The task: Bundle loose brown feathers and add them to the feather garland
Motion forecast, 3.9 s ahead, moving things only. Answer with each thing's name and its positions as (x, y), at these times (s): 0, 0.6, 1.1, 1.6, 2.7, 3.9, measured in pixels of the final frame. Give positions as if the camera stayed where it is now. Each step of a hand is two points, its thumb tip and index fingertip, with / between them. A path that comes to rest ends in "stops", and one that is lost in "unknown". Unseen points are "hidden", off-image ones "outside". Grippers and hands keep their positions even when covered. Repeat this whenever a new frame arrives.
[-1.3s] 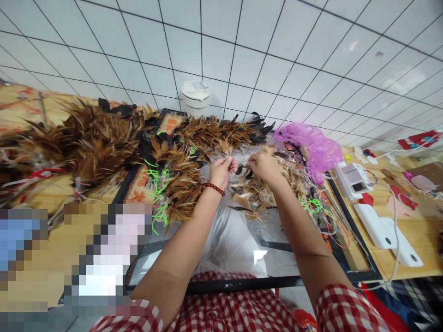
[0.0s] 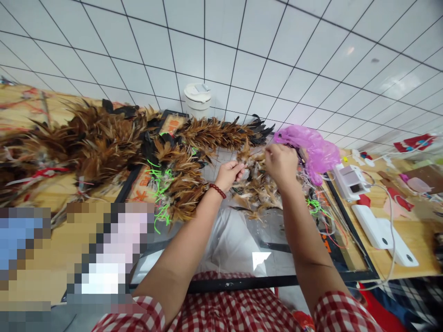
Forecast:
small brown feather bundle: (244, 156) (223, 149) (223, 150) (233, 152) (230, 154) (245, 163)
small dark feather: hidden (236, 176) (243, 159) (240, 155) (235, 154) (248, 167)
left hand: (246, 164)/(244, 171) (228, 151)/(229, 157) (228, 153)/(229, 158) (239, 158)/(238, 163) (234, 158)/(235, 162) (249, 171)/(242, 174)
right hand: (266, 154)/(263, 153) (241, 172)/(235, 167) (244, 163)/(244, 165) (237, 159)/(242, 161) (242, 158)/(245, 157) (245, 174)/(252, 172)

